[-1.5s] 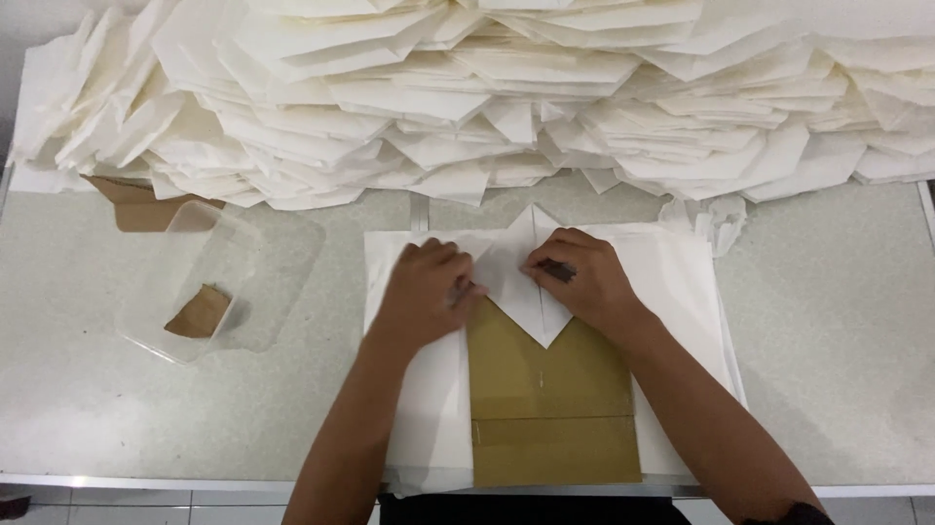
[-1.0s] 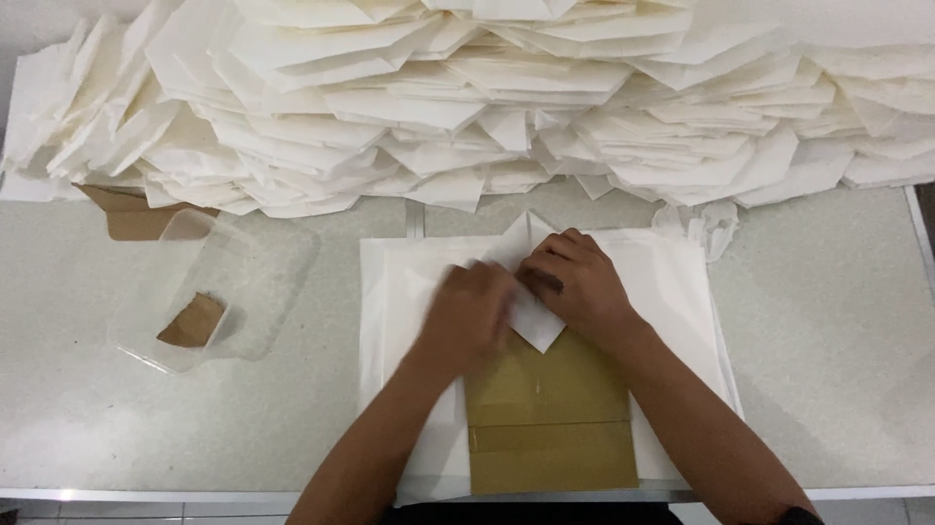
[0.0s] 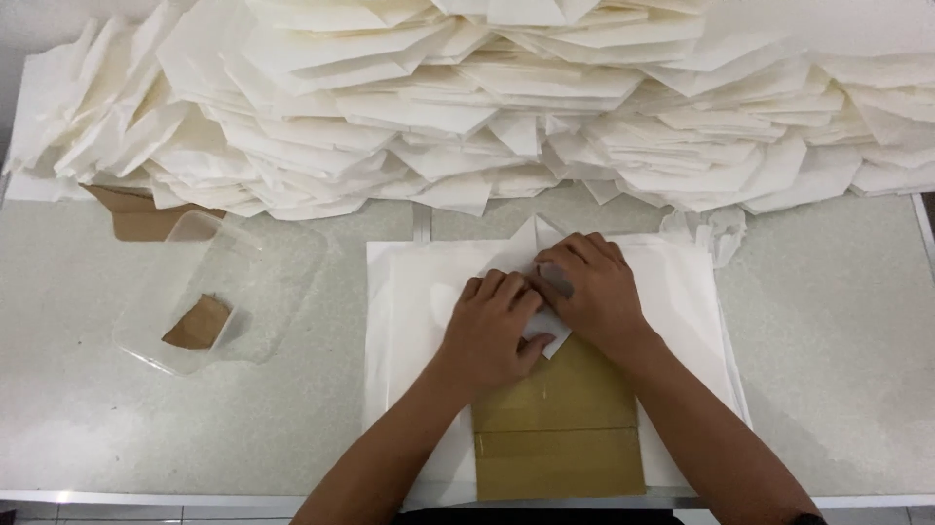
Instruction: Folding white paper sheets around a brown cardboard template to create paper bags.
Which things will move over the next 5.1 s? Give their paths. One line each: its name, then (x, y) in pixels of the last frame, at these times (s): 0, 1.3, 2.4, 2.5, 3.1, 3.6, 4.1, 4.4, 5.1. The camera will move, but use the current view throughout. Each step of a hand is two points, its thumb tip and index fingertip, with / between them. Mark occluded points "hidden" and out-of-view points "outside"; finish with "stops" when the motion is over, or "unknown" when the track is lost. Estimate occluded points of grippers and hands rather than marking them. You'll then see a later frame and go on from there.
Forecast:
white paper bag: (538, 292) (549, 291) (549, 291) (549, 291) (553, 289) (555, 286) (555, 285) (557, 286) (546, 314)
left hand: (545, 338)/(534, 309) (518, 315)/(549, 297) (523, 315)/(540, 317) (522, 317)/(540, 317) (519, 316)/(551, 292) (524, 317)/(554, 294) (522, 326)/(552, 298) (523, 327)/(551, 298) (527, 333)/(548, 302)
right hand: (537, 277)/(542, 263) (572, 250)/(579, 225) (523, 229)/(527, 222) (527, 228)/(530, 224) (528, 223)/(529, 217) (546, 224)/(544, 210) (545, 236)/(541, 216) (541, 222)/(536, 203) (548, 273)/(547, 270)

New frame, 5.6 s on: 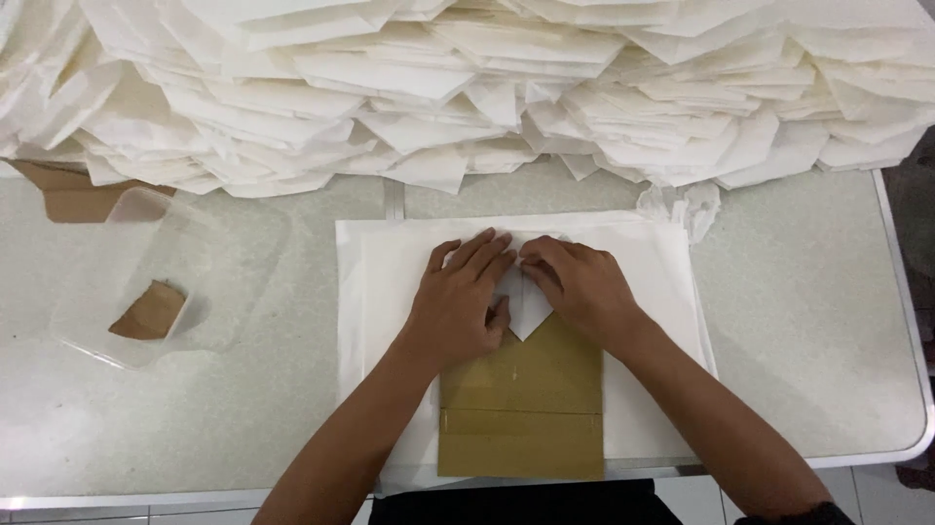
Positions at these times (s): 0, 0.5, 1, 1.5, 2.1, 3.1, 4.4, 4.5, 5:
white paper bag: (523, 289) (519, 282) (520, 284) (519, 286) (520, 280) (510, 266) (513, 253) stops
left hand: (503, 304)/(513, 255) (498, 274)/(496, 260) (495, 274)/(494, 256) (496, 278)/(496, 242) (500, 274)/(508, 259) (482, 297)/(484, 287) (501, 274)/(495, 278) (500, 272)/(498, 277) (500, 265)/(496, 248)
right hand: (533, 265)/(526, 256) (539, 267)/(531, 247) (520, 231)/(511, 232) (516, 245)/(509, 250) (557, 319)/(536, 279) (544, 298)/(525, 279) (528, 262)/(531, 252) (528, 260)/(528, 253) (528, 254)/(528, 250)

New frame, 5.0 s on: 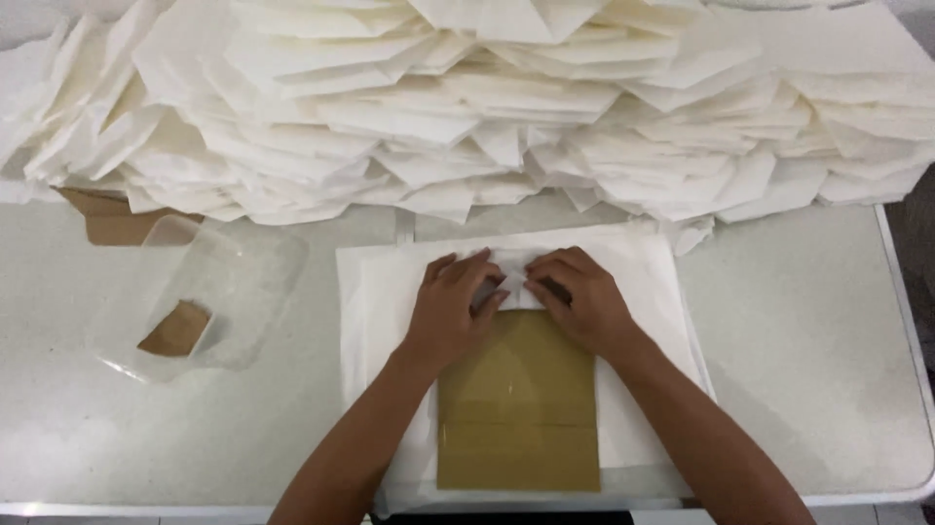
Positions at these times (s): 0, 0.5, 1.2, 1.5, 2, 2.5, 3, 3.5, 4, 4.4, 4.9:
white paper bag: (516, 280) (512, 277) (516, 276) (516, 273) (514, 267) (510, 258) (507, 259) (504, 263) (510, 259) (512, 261) (438, 210)
brown cardboard template: (517, 384) (517, 384) (517, 384) (517, 384) (517, 384) (508, 373) (508, 371) (507, 372) (509, 357) (517, 355) (480, 316)
left hand: (503, 294)/(499, 277) (504, 308)/(506, 285) (503, 310)/(511, 274) (500, 304)/(511, 281) (494, 288)/(499, 283) (499, 261)/(490, 243) (485, 251)/(476, 241) (482, 255)/(473, 246) (497, 242)/(501, 246) (499, 246)/(503, 262) (398, 193)/(404, 216)
right hand: (530, 283)/(530, 279) (529, 280)/(531, 275) (530, 284)/(529, 281) (523, 314)/(522, 289) (528, 285)/(530, 278) (523, 266)/(533, 244) (528, 252)/(536, 238) (519, 267)/(533, 241) (522, 255)/(530, 241) (521, 238)/(524, 260) (544, 278)/(562, 248)

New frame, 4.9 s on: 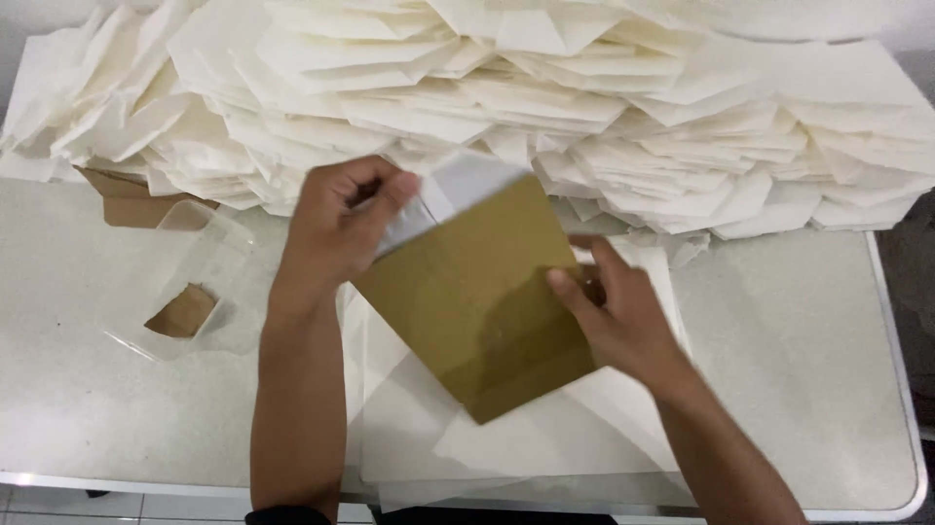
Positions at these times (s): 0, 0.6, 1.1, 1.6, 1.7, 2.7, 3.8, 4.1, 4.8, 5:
white paper bag: (446, 197) (356, 189) (507, 339) (528, 334) (532, 341) (494, 277) (510, 335) (499, 336) (493, 343) (504, 339)
brown cardboard template: (482, 292) (531, 368) stops
left hand: (408, 178)/(413, 201) (184, 114)/(197, 115) (526, 259)/(515, 280) (503, 237)/(495, 259) (493, 244)/(488, 264) (474, 204)/(468, 219) (488, 287)/(491, 273) (477, 280)/(461, 288) (479, 289)/(472, 282) (491, 290)/(483, 281)
right hand: (544, 269)/(563, 244) (571, 324)/(582, 318) (536, 233)/(543, 262) (544, 244)/(534, 241) (547, 234)/(538, 227) (513, 203)/(520, 226) (498, 266)/(503, 265) (493, 267)/(514, 273) (502, 266)/(519, 275) (509, 286)/(527, 292)

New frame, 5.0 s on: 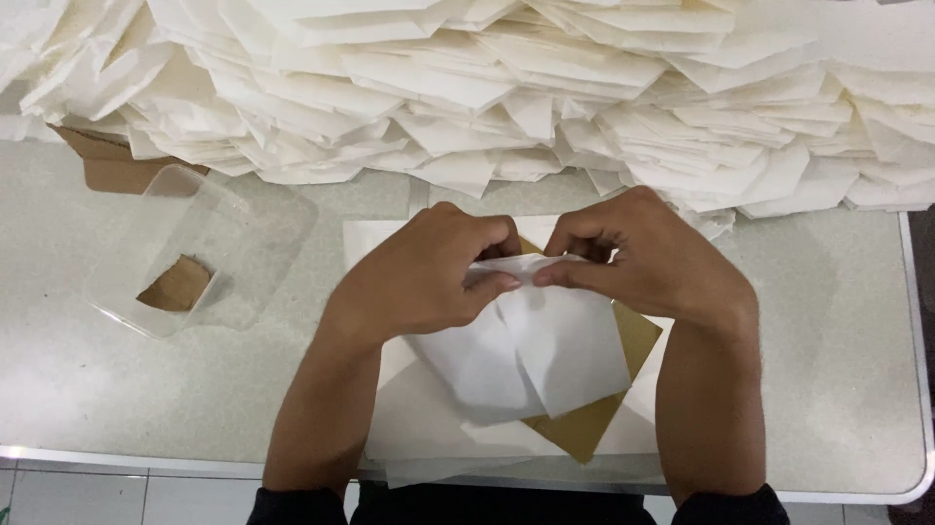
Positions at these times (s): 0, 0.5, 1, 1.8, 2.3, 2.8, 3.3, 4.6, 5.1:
white paper bag: (526, 335) (539, 304) (541, 276) (553, 264) (548, 299) (525, 333) (541, 320) (518, 182) outside
left hand: (513, 283)/(505, 272) (512, 276)/(507, 259) (480, 294)/(451, 269) (478, 263)/(419, 270) (487, 235)/(424, 259) (524, 254)/(508, 274) (548, 257)/(519, 262) (429, 153)/(412, 161) outside
right hand: (533, 279)/(552, 285) (554, 256)/(548, 241) (571, 217)/(577, 218) (591, 207)/(595, 205) (571, 216)/(563, 221) (543, 256)/(548, 254) (566, 237)/(576, 241) (611, 227)/(613, 181) outside

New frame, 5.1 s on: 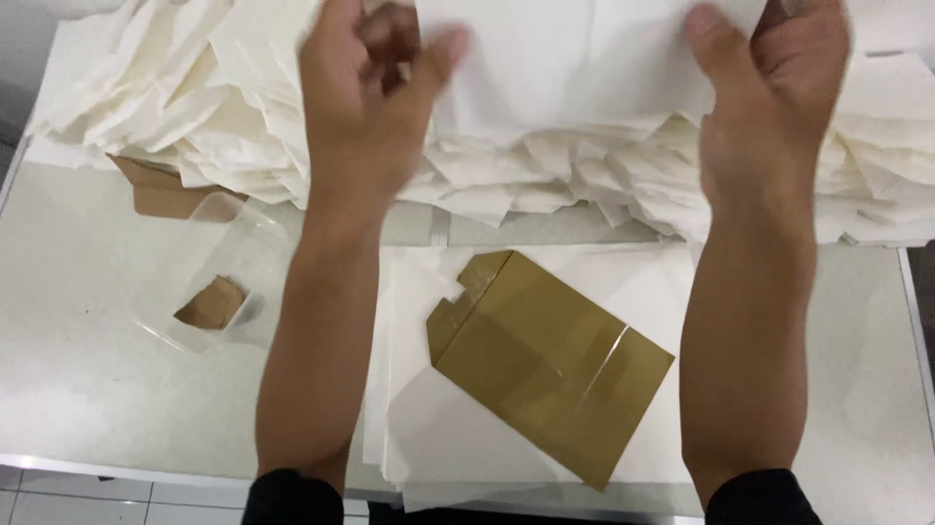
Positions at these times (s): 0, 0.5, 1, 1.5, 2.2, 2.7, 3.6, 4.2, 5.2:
white paper bag: (570, 58) outside outside outside hidden hidden hidden hidden hidden
brown cardboard template: (546, 362) (546, 362) (546, 362) (546, 362) (547, 364) (550, 369) (556, 404) (490, 349) (457, 350)
left hand: (464, 28)/(424, 2) outside outside (532, 213)/(534, 221) (477, 238)/(484, 237) (479, 241)/(491, 247) (587, 339)/(578, 210) (475, 289)/(463, 256) (412, 276)/(389, 271)
right hand: (693, 10)/outside outside outside (590, 163)/(609, 123) (530, 356)/(572, 279) (524, 359)/(565, 287) (683, 417)/(596, 345) (579, 269)/(553, 247) (548, 302)/(561, 262)

